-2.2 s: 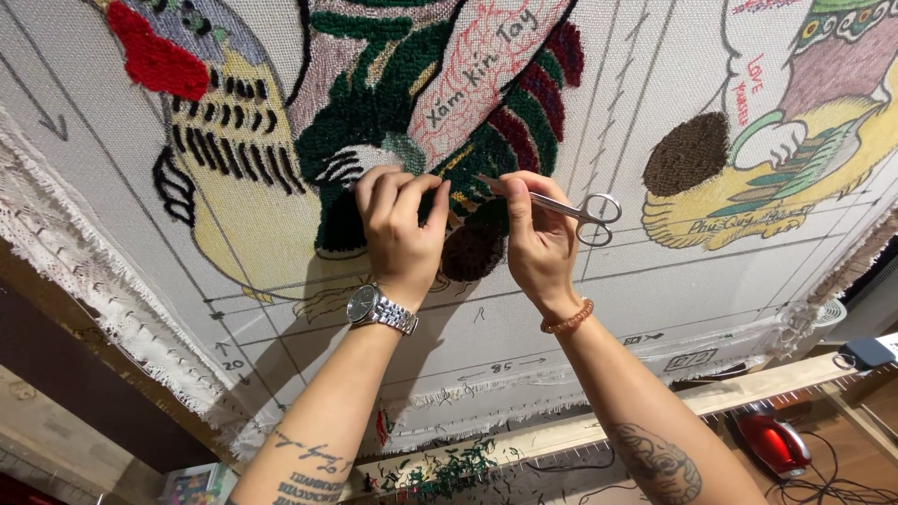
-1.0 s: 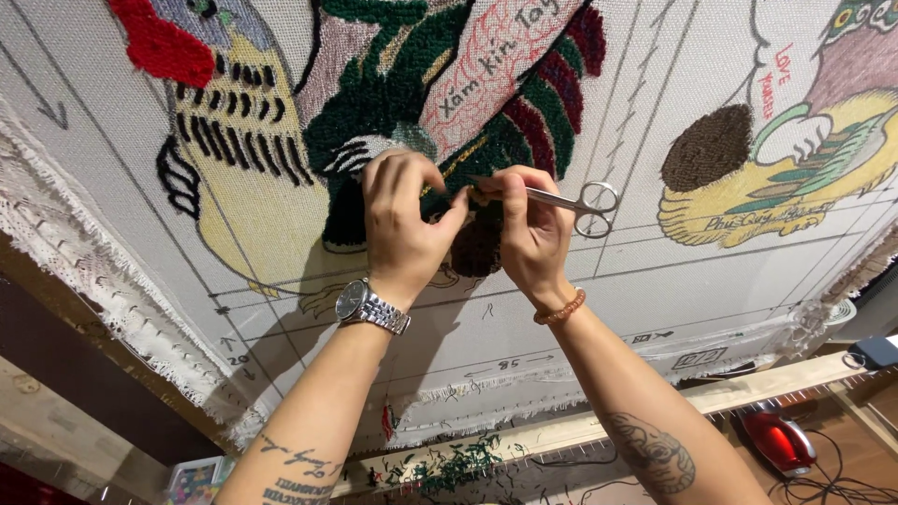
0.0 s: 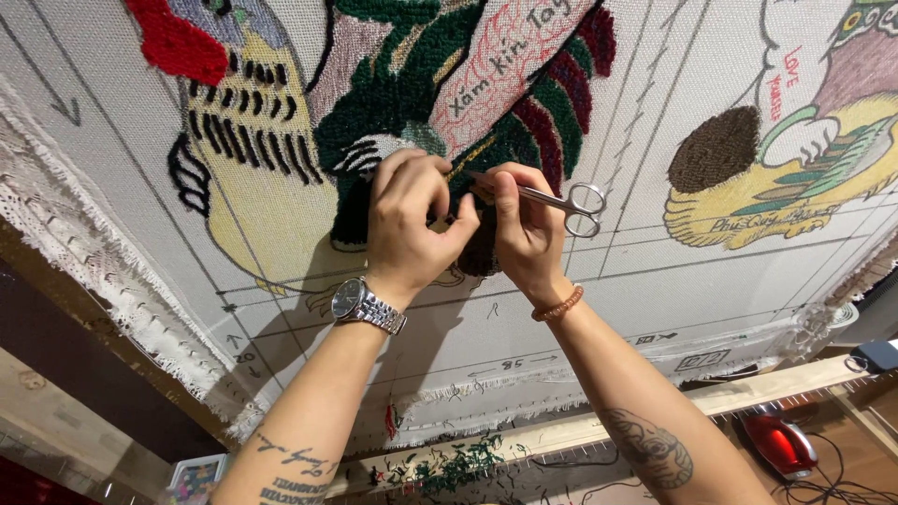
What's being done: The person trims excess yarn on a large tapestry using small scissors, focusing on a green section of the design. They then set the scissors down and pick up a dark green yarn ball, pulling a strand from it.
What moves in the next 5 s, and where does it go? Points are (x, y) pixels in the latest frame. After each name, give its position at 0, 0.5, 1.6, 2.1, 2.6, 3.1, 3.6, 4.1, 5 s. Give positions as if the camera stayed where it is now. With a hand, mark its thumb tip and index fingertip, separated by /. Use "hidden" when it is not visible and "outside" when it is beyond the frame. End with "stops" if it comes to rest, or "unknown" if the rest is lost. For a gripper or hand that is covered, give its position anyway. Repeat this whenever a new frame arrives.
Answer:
small silver scissors: (547, 199) (545, 198) (541, 198) (529, 195) (527, 197) (511, 198) (521, 195) stops
left hand: (464, 197)/(441, 217) (457, 201)/(444, 176) (453, 186)/(457, 163) (457, 184)/(456, 163) (455, 180)/(454, 159) (445, 189)/(452, 156) (448, 186)/(453, 157) (451, 186)/(451, 157) (441, 194)/(452, 156)
right hand: (501, 177)/(490, 174) (502, 176)/(488, 172) (500, 175)/(487, 173) (492, 171)/(480, 166) (489, 176)/(480, 169) (469, 174)/(467, 168) (485, 175)/(474, 170) (487, 173)/(477, 168) (479, 172)/(473, 168)

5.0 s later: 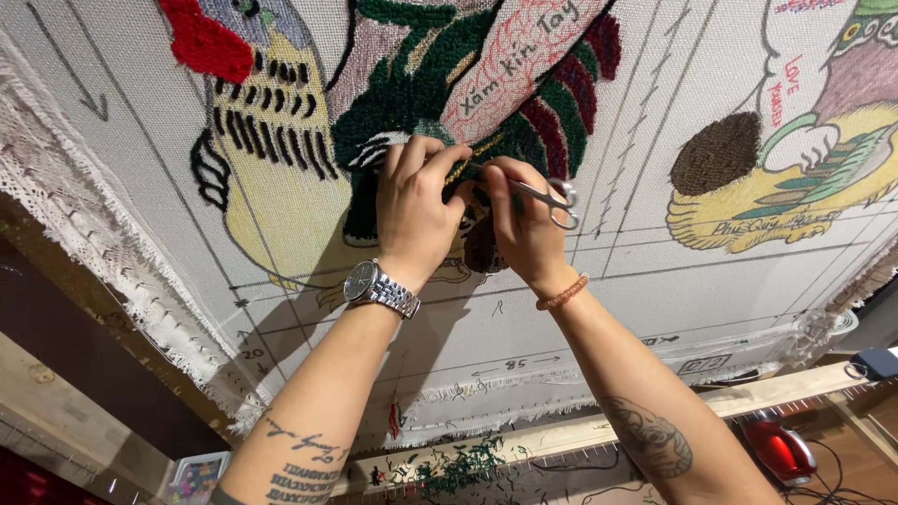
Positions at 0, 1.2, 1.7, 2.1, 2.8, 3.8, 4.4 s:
small silver scissors: (532, 192) (594, 201) (617, 194) (635, 219) (613, 465) (595, 501) (582, 503)
left hand: (453, 193)/(465, 156) (479, 200)/(482, 141) (492, 198)/(503, 114) (465, 231)/(496, 114) (460, 252)/(475, 131) (449, 388)/(429, 325) (441, 480)/(442, 460)
right hand: (492, 171)/(487, 167) (558, 176)/(544, 171) (581, 168)/(562, 166) (615, 217)/(584, 264) (597, 470)/outside outside outside

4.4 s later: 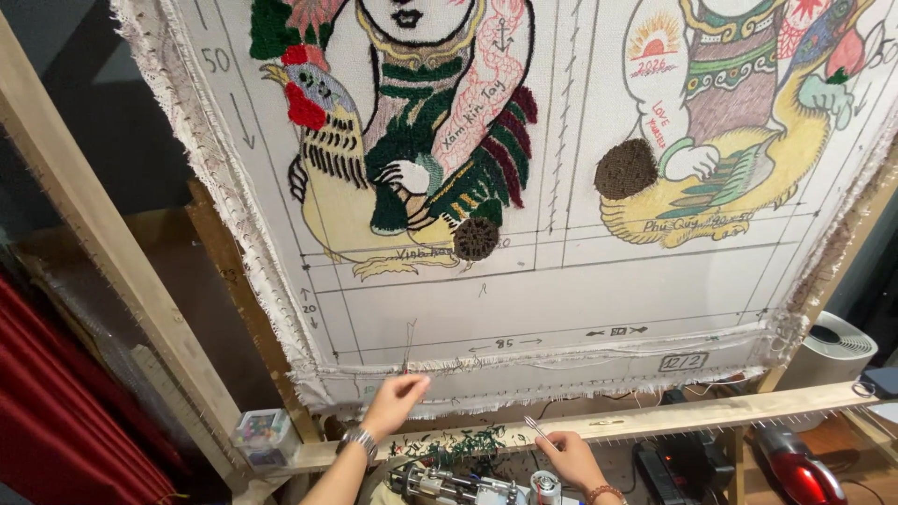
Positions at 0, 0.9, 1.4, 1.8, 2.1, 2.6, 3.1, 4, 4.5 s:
small silver scissors: (542, 432) (531, 441) (529, 443) (527, 431) (520, 324) (485, 214) (455, 208) stops
left hand: (427, 383)/(431, 378) (355, 431)/(383, 429) (367, 437)/(378, 450) (372, 442)/(375, 437) (351, 427)/(372, 433) (361, 435)/(382, 436) (364, 437)/(383, 438) (357, 428)/(376, 427) (370, 374)/(388, 376)
right hand: (536, 437)/(547, 458) (525, 444)/(546, 462) (521, 446)/(549, 460) (525, 437)/(531, 447) (518, 333)/(520, 351) (476, 209)/(466, 215) (436, 201)/(438, 198) stops

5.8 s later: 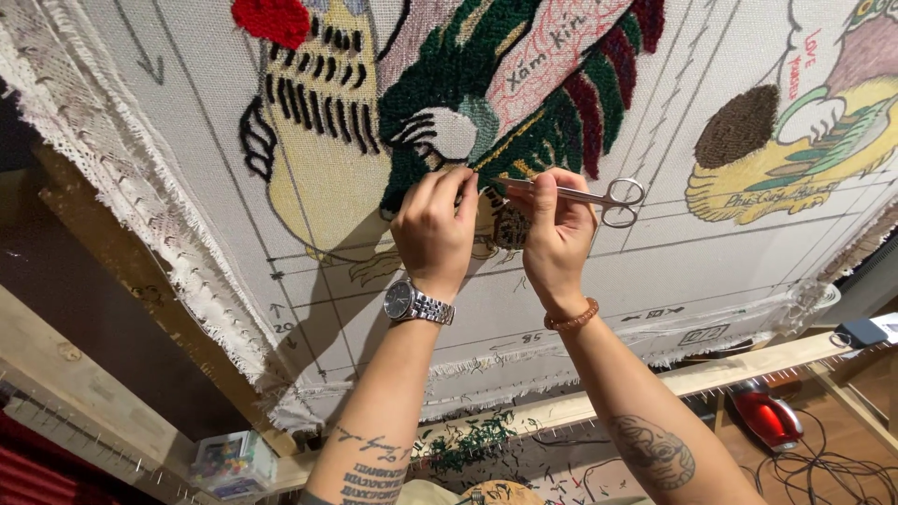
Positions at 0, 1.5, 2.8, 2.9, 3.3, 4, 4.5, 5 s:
small silver scissors: (578, 195) (586, 219) (526, 240) (530, 239) (526, 240) (516, 239) (499, 240) (501, 241)
left hand: (472, 175)/(469, 171) (485, 246)/(475, 250) (452, 222)/(444, 213) (449, 220)/(444, 214) (438, 219)/(440, 214) (444, 225)/(438, 220) (442, 221)/(436, 209) (444, 217)/(440, 197)
right hand: (540, 177)/(528, 180) (553, 202)/(540, 204) (489, 222)/(482, 216) (494, 222)/(483, 218) (489, 224)/(481, 218) (484, 220)/(475, 215) (463, 222)/(461, 216) (470, 227)/(467, 217)

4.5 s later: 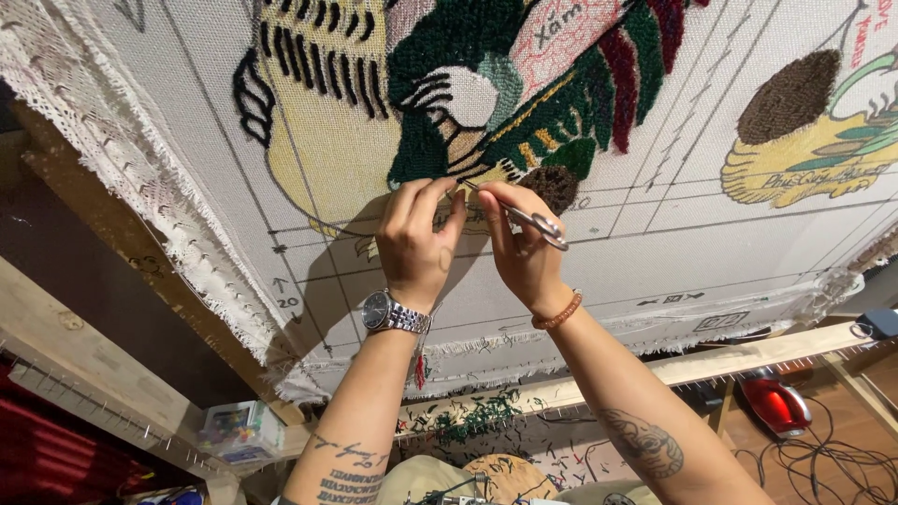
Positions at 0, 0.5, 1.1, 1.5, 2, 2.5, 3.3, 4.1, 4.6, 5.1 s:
small silver scissors: (521, 216) (524, 216) (513, 215) (514, 213) (524, 216) (554, 216) (564, 226) (611, 348) (594, 396) (561, 389)
left hand: (457, 193)/(452, 180) (460, 189)/(456, 167) (458, 189)/(455, 167) (458, 187)/(455, 165) (457, 190)/(454, 169) (455, 188)/(453, 186) (440, 196)/(441, 190) (527, 328)/(530, 322) (537, 367)/(525, 372) (503, 408)/(503, 424)
right hand: (482, 195)/(480, 188) (489, 201)/(485, 190) (473, 192)/(469, 183) (478, 193)/(477, 185) (487, 195)/(482, 186) (516, 196)/(506, 190) (519, 201)/(508, 196) (623, 361)/(617, 351) (607, 394)/(605, 390) (566, 388)/(567, 379)

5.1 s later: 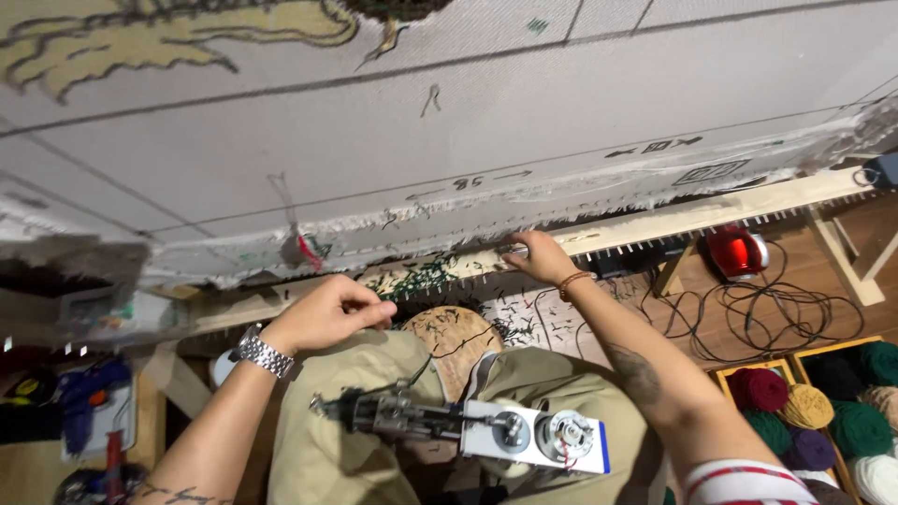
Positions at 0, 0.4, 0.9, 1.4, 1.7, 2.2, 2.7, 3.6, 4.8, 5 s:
small silver scissors: (508, 250) (535, 243) stops
silver and blue tufting gun: (466, 428) (464, 425) (464, 420) (493, 431) (480, 414) (586, 325) (606, 284) (708, 251) (685, 211) (684, 209)
left hand: (389, 313)/(390, 331) (382, 377)/(389, 400) (351, 486)/(370, 409) (400, 480)/(413, 425) (388, 451)/(401, 386) (505, 334)/(495, 313) (564, 299)/(541, 296) (684, 255)/(676, 279) (663, 226)/(661, 254) (663, 226)/(661, 257)
right hand: (503, 259)/(507, 248) (432, 406)/(421, 417) (663, 371)/(658, 338) outside outside/(649, 504) (729, 483)/(757, 410) (634, 359)/(650, 331) (738, 289)/(748, 289) (718, 238)/(739, 230) (720, 244)/(742, 232)

